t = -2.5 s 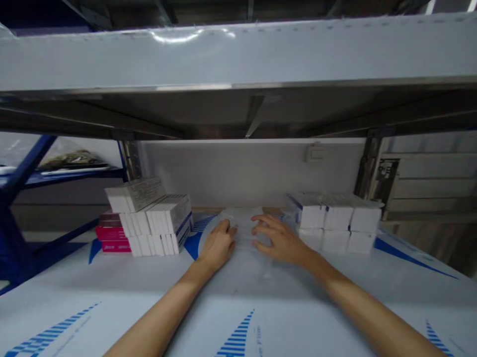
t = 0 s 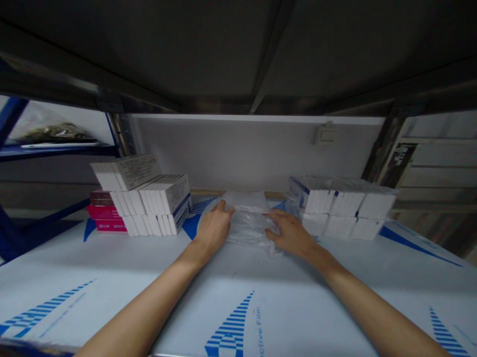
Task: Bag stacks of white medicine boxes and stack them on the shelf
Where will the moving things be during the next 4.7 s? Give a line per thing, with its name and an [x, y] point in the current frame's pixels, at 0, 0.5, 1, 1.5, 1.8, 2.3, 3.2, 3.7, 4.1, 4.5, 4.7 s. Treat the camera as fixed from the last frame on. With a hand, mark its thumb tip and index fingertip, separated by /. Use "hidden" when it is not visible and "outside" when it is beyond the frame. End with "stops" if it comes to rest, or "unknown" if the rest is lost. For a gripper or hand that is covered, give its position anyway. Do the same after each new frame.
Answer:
clear plastic bag: [249, 228] [251, 252] [254, 265] [257, 271] [257, 271] [257, 271] [257, 271] [257, 271] [257, 271] [257, 275] [258, 277]
stack of white medicine boxes: [125, 173] [125, 173] [125, 173] [125, 173] [125, 173] [134, 167] [267, 236] [244, 233] [256, 231] [254, 228] [270, 233]
left hand: [225, 219]/[234, 211] [220, 266]/[230, 239] [221, 278]/[236, 248] [203, 211]/[207, 214] [153, 195]/[148, 187] [139, 166]/[121, 152] [223, 255]/[245, 226] [220, 242]/[219, 180] [234, 237]/[231, 181] [233, 241]/[230, 189] [247, 244]/[242, 207]
right hand: [270, 229]/[262, 215] [280, 262]/[269, 236] [280, 273]/[269, 248] [250, 214]/[249, 217] [190, 194]/[181, 185] [184, 195]/[178, 189] [289, 251]/[288, 209] [262, 263]/[264, 223] [288, 272]/[273, 209] [282, 250]/[270, 226] [283, 258]/[276, 233]

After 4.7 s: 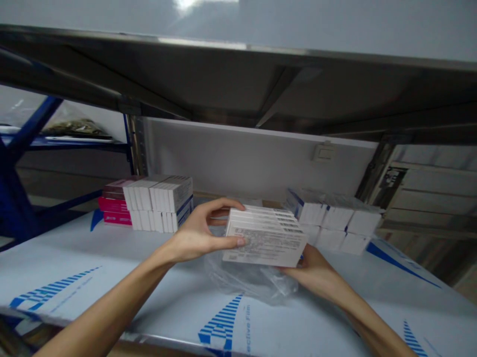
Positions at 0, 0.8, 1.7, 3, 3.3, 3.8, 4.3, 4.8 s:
clear plastic bag: [250, 278] [250, 277] [251, 281] [246, 268] [250, 267] [256, 269] [256, 265] [258, 262]
stack of white medicine boxes: [265, 237] [264, 235] [256, 267] [251, 265] [252, 269] [256, 265] [255, 268] [252, 270]
left hand: [245, 243]/[243, 212] [241, 241]/[241, 216] [232, 255]/[234, 234] [227, 237]/[226, 235] [227, 216]/[222, 214] [252, 287]/[258, 235] [244, 295]/[258, 253] [242, 296]/[255, 256]
right hand: [274, 262]/[270, 239] [287, 259]/[275, 252] [288, 284]/[280, 283] [272, 243]/[269, 238] [281, 245]/[270, 242] [276, 252]/[274, 255] [279, 248]/[279, 243] [296, 230]/[290, 231]

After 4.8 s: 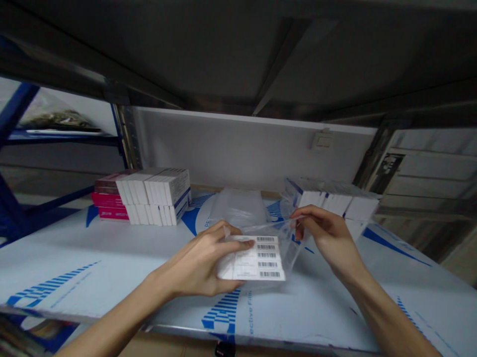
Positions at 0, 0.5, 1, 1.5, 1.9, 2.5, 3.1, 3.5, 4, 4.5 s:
clear plastic bag: [258, 250] [246, 240] [239, 239] [244, 239] [242, 251] [242, 249] [242, 252] [242, 254] [249, 259] [254, 271]
stack of white medicine boxes: [252, 258] [243, 252] [239, 252] [243, 250] [242, 256] [243, 255] [242, 255] [242, 257] [249, 261] [254, 273]
left hand: [243, 283]/[255, 244] [222, 218]/[207, 221] [211, 185]/[209, 202] [241, 206]/[248, 188] [260, 211]/[261, 231] [253, 205]/[252, 213] [243, 218]/[253, 219] [248, 240]/[256, 238] [237, 271]/[243, 277] [238, 250]/[243, 256]
right hand: [296, 217]/[290, 218] [297, 206]/[300, 191] [287, 190]/[289, 180] [267, 178]/[267, 174] [241, 194]/[236, 190] [250, 217]/[251, 218] [250, 218]/[245, 201] [256, 212]/[261, 206] [258, 224]/[255, 221] [265, 279]/[250, 235]

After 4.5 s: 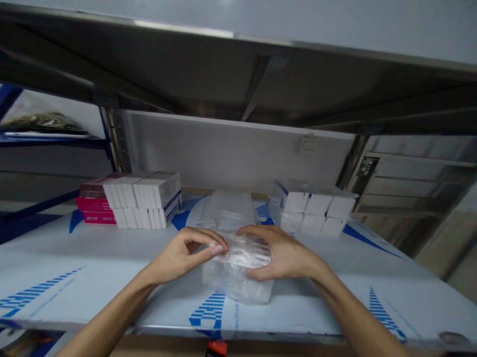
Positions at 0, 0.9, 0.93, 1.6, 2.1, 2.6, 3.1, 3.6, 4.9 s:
clear plastic bag: [240, 268] [366, 183] [363, 181] [340, 180] stops
stack of white medicine boxes: [240, 270] [370, 188] [367, 186] [341, 182] stops
left hand: [225, 248]/[229, 254] [314, 206]/[319, 191] [316, 206]/[320, 191] [313, 203]/[319, 186] [222, 204]/[226, 202] [222, 216]/[221, 214] [214, 213]/[220, 208] [206, 213]/[217, 211] [220, 215]/[221, 204]
right hand: [252, 275]/[238, 235] [362, 173]/[375, 167] [356, 171]/[369, 164] [322, 166]/[342, 161] [256, 203]/[254, 204] [255, 217]/[250, 212] [257, 215]/[253, 215] [263, 217]/[252, 209] [253, 221]/[250, 219]

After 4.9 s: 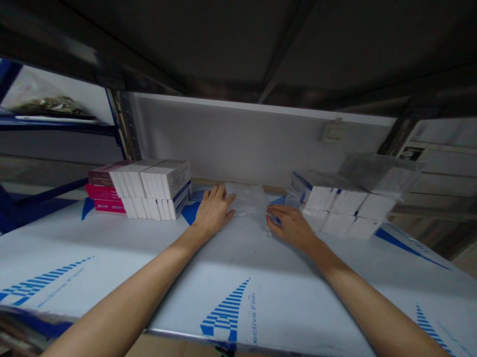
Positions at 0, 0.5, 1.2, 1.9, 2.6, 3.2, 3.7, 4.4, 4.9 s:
clear plastic bag: [247, 208] [247, 208] [247, 207] [248, 209] [249, 208] [251, 210] [244, 255] [246, 258] [242, 256]
left hand: [233, 208]/[233, 197] [221, 205]/[231, 198] [227, 199]/[226, 201] [226, 203]/[232, 191] [224, 199]/[228, 201] [228, 214]/[232, 193] [210, 265]/[230, 231] [228, 241]/[234, 229] [161, 192]/[156, 174]
right hand: [269, 216]/[264, 213] [279, 219]/[264, 208] [274, 213]/[266, 209] [278, 215]/[265, 202] [280, 214]/[265, 205] [274, 217]/[273, 207] [284, 286]/[267, 244] [267, 253]/[263, 237] [197, 192]/[187, 191]

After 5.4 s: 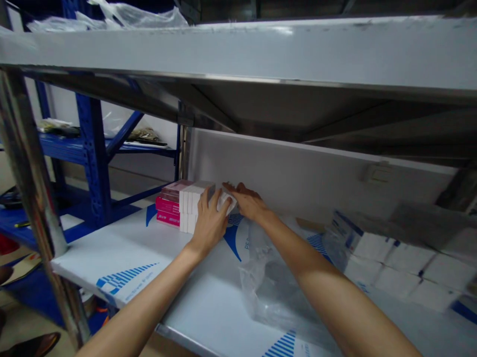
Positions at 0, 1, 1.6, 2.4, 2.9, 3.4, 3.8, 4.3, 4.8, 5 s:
clear plastic bag: [279, 293] [279, 293] [279, 293] [293, 297] [307, 273] [308, 287] [303, 282] [304, 283] stops
stack of white medicine boxes: [225, 201] [319, 240] [316, 246] [299, 283] [307, 285] [314, 291] [308, 286] stops
left hand: [222, 215]/[231, 200] [301, 233]/[303, 222] [286, 247]/[314, 221] [273, 292]/[299, 243] [285, 223]/[284, 212] [343, 277]/[340, 270] [333, 251]/[331, 250] [327, 248]/[318, 241] [319, 260]/[327, 265] [322, 258]/[332, 253]
right hand: [241, 203]/[224, 185] [345, 234]/[321, 233] [339, 271]/[347, 231] [345, 319]/[315, 261] [363, 257]/[361, 244] [330, 261]/[327, 254] [330, 259]/[329, 253] [331, 257]/[333, 260] [320, 260]/[317, 243] [325, 257]/[315, 245]

